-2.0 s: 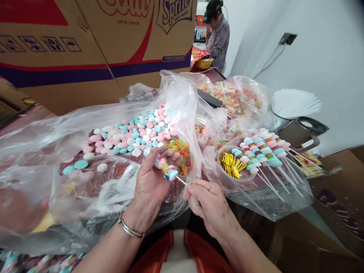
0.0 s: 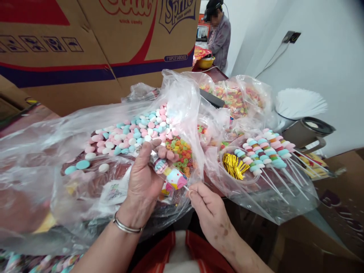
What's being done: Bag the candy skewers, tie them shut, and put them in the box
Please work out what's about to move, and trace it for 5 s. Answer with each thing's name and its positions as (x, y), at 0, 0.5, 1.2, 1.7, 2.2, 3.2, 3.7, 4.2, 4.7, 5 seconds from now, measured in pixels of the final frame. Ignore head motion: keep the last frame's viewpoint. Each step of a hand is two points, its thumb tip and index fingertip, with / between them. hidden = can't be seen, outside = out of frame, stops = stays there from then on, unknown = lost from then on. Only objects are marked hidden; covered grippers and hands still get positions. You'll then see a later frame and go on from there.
pastel candy skewer: (168, 172) (170, 173) (166, 171) (162, 200) (168, 200) (174, 184) (176, 192) (178, 196) stops
clear printed candy bag: (166, 171) (167, 171) (161, 167) (159, 202) (166, 200) (173, 185) (174, 195) (177, 199) (178, 199) (180, 200)
left hand: (150, 140)/(161, 144) (166, 149)/(167, 155) (178, 157)/(174, 157) (166, 178)/(167, 168) (182, 212)/(175, 213) (190, 181)/(184, 190) (189, 175)/(185, 187) (192, 175)/(187, 186) (194, 174)/(190, 185) (196, 176)/(190, 187)
right hand: (191, 191)/(191, 205) (193, 191)/(195, 180) (181, 184)/(177, 175) (183, 193)/(181, 199) (185, 201)/(186, 207) (226, 163)/(218, 165) (232, 160)/(231, 162) (230, 159)/(228, 162) (240, 154)/(233, 152) (238, 152)/(235, 159)

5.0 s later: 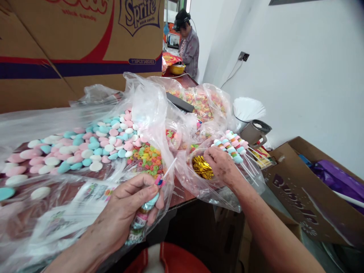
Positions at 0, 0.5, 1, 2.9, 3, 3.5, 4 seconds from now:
pastel candy skewer: (143, 212) (143, 213) (143, 214) hidden hidden (113, 240) (91, 224)
clear printed candy bag: (141, 217) (141, 218) (141, 218) hidden hidden (109, 249) (91, 226)
gold twist tie: hidden hidden hidden hidden (168, 170) (131, 186) hidden
right hand: (205, 155)/(204, 161) (206, 165)/(203, 167) (208, 160)/(203, 160) (175, 180)/(170, 184) (175, 170)/(171, 175) (141, 183)/(135, 194) (122, 194)/(123, 204)

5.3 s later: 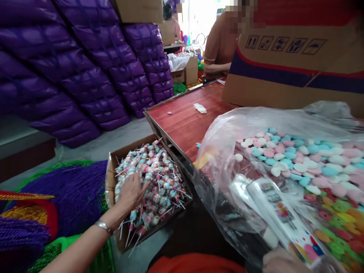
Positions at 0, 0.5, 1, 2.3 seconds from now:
clear printed candy bag: (279, 220) (279, 220) (279, 220) (293, 218)

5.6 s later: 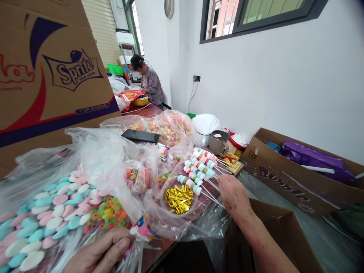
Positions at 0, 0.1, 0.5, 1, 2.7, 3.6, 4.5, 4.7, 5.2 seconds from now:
pastel candy skewer: (190, 184) (190, 185) (178, 210) (174, 211) (152, 257) outside outside outside outside
clear printed candy bag: hidden (127, 244) (116, 252) (101, 260) outside outside outside outside outside
right hand: (222, 181)/(219, 186) (225, 180)/(221, 181) (211, 209)/(202, 207) (205, 211)/(196, 208) (188, 231)/(179, 233) (170, 251)/(177, 262) (162, 262)/(169, 272) outside (151, 256)/(150, 261)

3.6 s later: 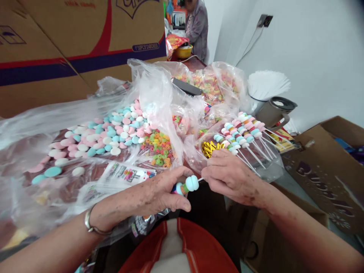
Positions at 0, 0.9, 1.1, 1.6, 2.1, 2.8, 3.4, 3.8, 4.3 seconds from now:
pastel candy skewer: (177, 189) (169, 191) (168, 197) (165, 191) (165, 188) (163, 193) (153, 208) (159, 192) (153, 202)
clear printed candy bag: (156, 208) (148, 203) (152, 207) (149, 201) (150, 197) (156, 197) (148, 211) (154, 195) (149, 204)
left hand: (195, 206)/(195, 186) (174, 218)/(167, 203) (184, 218)/(175, 202) (163, 232)/(161, 207) (166, 218)/(168, 197) (172, 218)/(174, 195) (170, 167)/(173, 187) (165, 159)/(161, 178) (169, 172)/(169, 182)
right hand: (208, 175)/(210, 184) (199, 179)/(202, 188) (187, 186)/(190, 190) (194, 171)/(192, 174) (193, 169)/(201, 177) (184, 180)/(190, 183) (177, 158)/(173, 143) (162, 176)/(167, 161) (168, 177)/(167, 165)

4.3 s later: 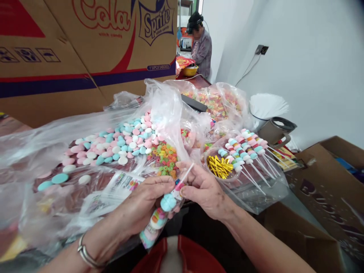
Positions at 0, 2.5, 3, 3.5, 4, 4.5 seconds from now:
pastel candy skewer: (161, 216) (163, 200) (160, 200) (162, 199) (164, 199) (165, 200)
clear printed candy bag: (160, 218) (162, 203) (159, 203) (160, 202) (162, 202) (164, 202)
left hand: (180, 186)/(179, 196) (180, 183)/(175, 194) (173, 183)/(169, 194) (175, 181)/(170, 193) unknown
right hand: (180, 191)/(177, 178) (220, 157)/(215, 156) (220, 156)/(215, 155) (219, 158)/(213, 156) (219, 155)/(217, 160) (222, 156)/(216, 156)

